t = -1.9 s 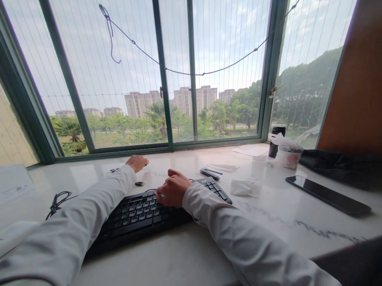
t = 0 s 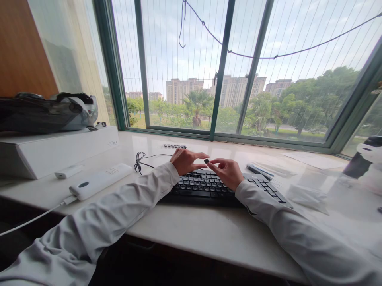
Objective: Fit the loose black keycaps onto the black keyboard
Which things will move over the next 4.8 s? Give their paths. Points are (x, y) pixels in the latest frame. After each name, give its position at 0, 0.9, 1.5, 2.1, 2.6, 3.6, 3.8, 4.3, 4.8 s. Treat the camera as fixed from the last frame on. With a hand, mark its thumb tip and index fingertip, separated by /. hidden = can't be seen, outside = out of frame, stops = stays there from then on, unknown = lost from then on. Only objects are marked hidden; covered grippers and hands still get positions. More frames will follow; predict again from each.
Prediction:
black keycap: (207, 160) (201, 166) (198, 174) (198, 176) (198, 176) (198, 179) (199, 179) (198, 180) hidden
left hand: (207, 167)/(209, 156) (200, 169)/(203, 165) (198, 175)/(201, 173) (197, 175)/(200, 173) (196, 176)/(199, 174) (199, 175)/(197, 176) (199, 175)/(195, 178) (199, 176)/(191, 179) (193, 162)/(192, 163)
right hand: (208, 163)/(209, 165) (208, 167)/(207, 169) (207, 169)/(207, 172) (206, 170)/(207, 173) (205, 171)/(206, 174) (202, 177)/(204, 182) (201, 178)/(204, 183) (199, 179)/(206, 185) (203, 172)/(201, 171)

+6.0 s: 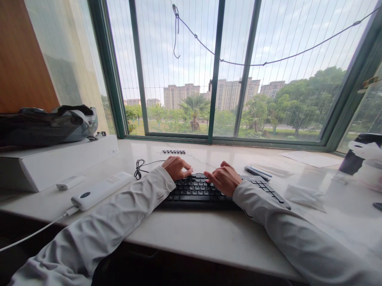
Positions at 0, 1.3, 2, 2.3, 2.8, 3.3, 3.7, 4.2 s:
right hand: (205, 173)/(211, 183) (200, 181)/(206, 187) (203, 174)/(209, 184) stops

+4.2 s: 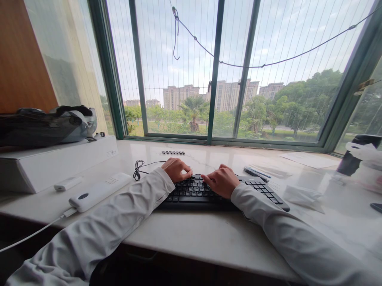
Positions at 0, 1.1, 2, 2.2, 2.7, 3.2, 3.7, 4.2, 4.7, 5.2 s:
black keycap: hidden hidden hidden hidden hidden (197, 154) (201, 169) stops
right hand: (202, 176)/(210, 185) (202, 176)/(209, 183) (203, 179)/(208, 183) (203, 178)/(208, 184) (203, 178)/(209, 184) (207, 170)/(207, 166) (204, 170)/(205, 168) stops

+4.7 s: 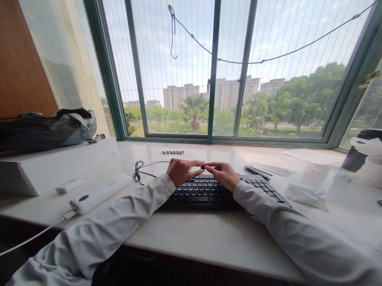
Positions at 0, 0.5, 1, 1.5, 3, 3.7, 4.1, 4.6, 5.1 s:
black keycap: (203, 167) (202, 168) (192, 180) stops
left hand: (203, 170)/(204, 162) (201, 171)/(204, 164) (193, 180)/(194, 178) stops
right hand: (205, 167)/(203, 167) (205, 168)/(204, 169) (204, 172)/(202, 173) (203, 174)/(202, 175) (200, 178)/(200, 179) stops

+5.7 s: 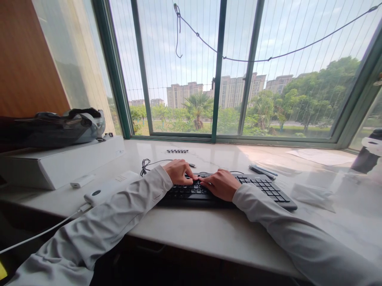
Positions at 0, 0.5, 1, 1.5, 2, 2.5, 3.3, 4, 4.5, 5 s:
left hand: (193, 181)/(196, 178) (195, 181)/(196, 181) (191, 179)/(197, 178) (183, 164)/(180, 164) (181, 164)/(179, 165) (179, 162)/(177, 163) (188, 154)/(186, 153) (187, 152)/(186, 152) unknown
right hand: (202, 183)/(202, 183) (199, 184)/(207, 188) (199, 180)/(200, 182) (198, 182)/(197, 181) (200, 181)/(197, 179) (200, 181)/(198, 181) (205, 175)/(209, 181) stops

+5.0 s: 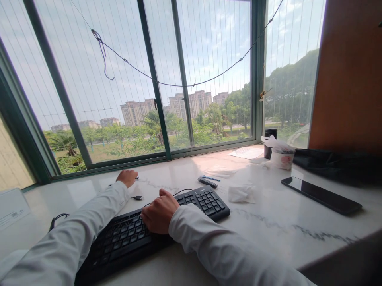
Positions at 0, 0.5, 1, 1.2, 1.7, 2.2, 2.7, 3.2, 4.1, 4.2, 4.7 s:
black keycap: hidden (147, 184) (147, 198) (146, 197) (149, 195) (147, 196) (145, 200) (130, 222) stops
right hand: (142, 216)/(152, 218) (147, 200)/(153, 197) (147, 199)/(154, 195) (147, 199)/(153, 196) (150, 198)/(152, 192) (150, 198)/(151, 192) (148, 201)/(152, 198) (145, 207)/(152, 208) (141, 212)/(151, 214) stops

